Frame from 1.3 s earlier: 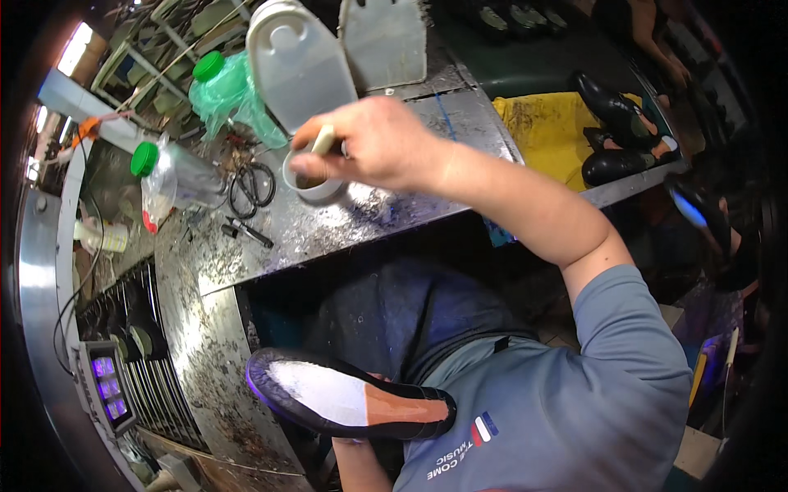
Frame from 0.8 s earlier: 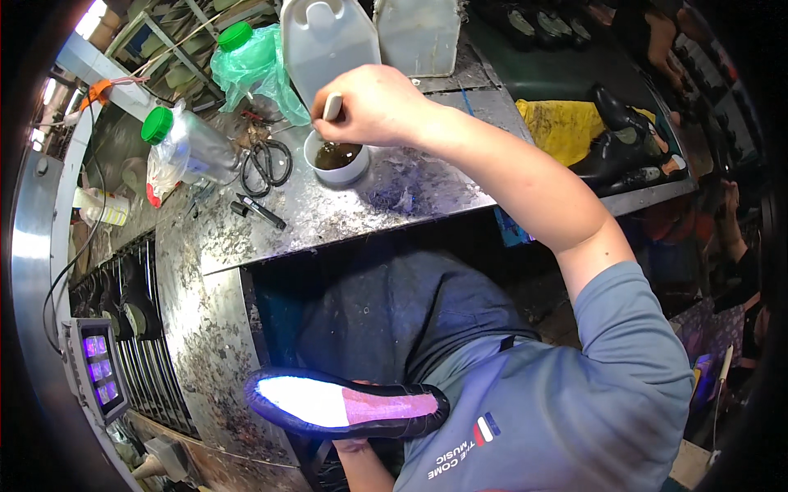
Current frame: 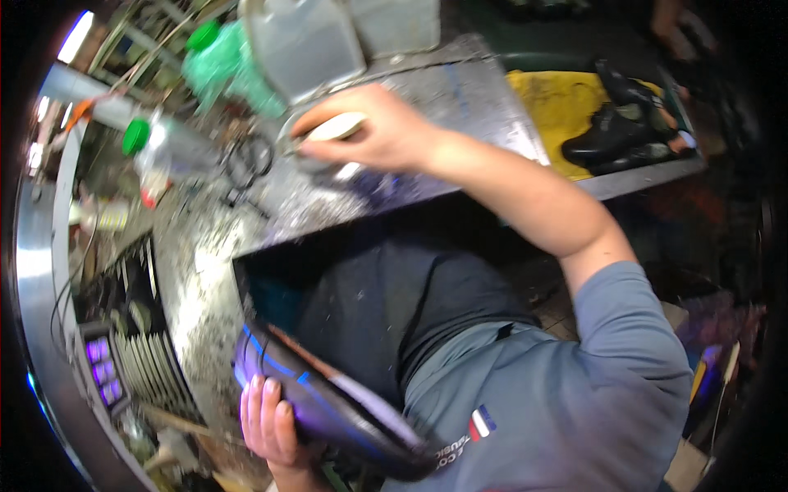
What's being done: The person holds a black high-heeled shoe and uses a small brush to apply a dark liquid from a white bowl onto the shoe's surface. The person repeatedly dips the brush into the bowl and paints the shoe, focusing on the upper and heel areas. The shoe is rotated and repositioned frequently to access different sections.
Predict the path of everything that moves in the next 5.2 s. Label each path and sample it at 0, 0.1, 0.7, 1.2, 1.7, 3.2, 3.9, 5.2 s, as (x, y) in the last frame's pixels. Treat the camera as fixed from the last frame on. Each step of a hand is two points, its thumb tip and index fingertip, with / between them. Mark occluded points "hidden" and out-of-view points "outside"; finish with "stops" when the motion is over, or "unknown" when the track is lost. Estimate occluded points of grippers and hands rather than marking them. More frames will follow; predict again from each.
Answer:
black leather shoe: (339, 403) (323, 397) (322, 409) (324, 413) (320, 411) (309, 392) (310, 381) (322, 386)
small brush with cream handle: (325, 132) (339, 146) (330, 323) (325, 330) (360, 334) (384, 358) (333, 336) (364, 357)
left hand: (310, 411)/(281, 401) (294, 414)/(289, 406) (311, 434)/(308, 426) (311, 437)/(310, 430) (302, 430)/(301, 422) (322, 404)/(265, 376) (360, 425)/(307, 383) (300, 393)/(318, 368)
right hand: (308, 154)/(300, 133) (320, 169)/(306, 151) (310, 353)/(302, 336) (308, 366)/(302, 357) (348, 378)/(340, 369) (340, 375)/(329, 374) (295, 353)/(279, 348) (350, 377)/(338, 370)

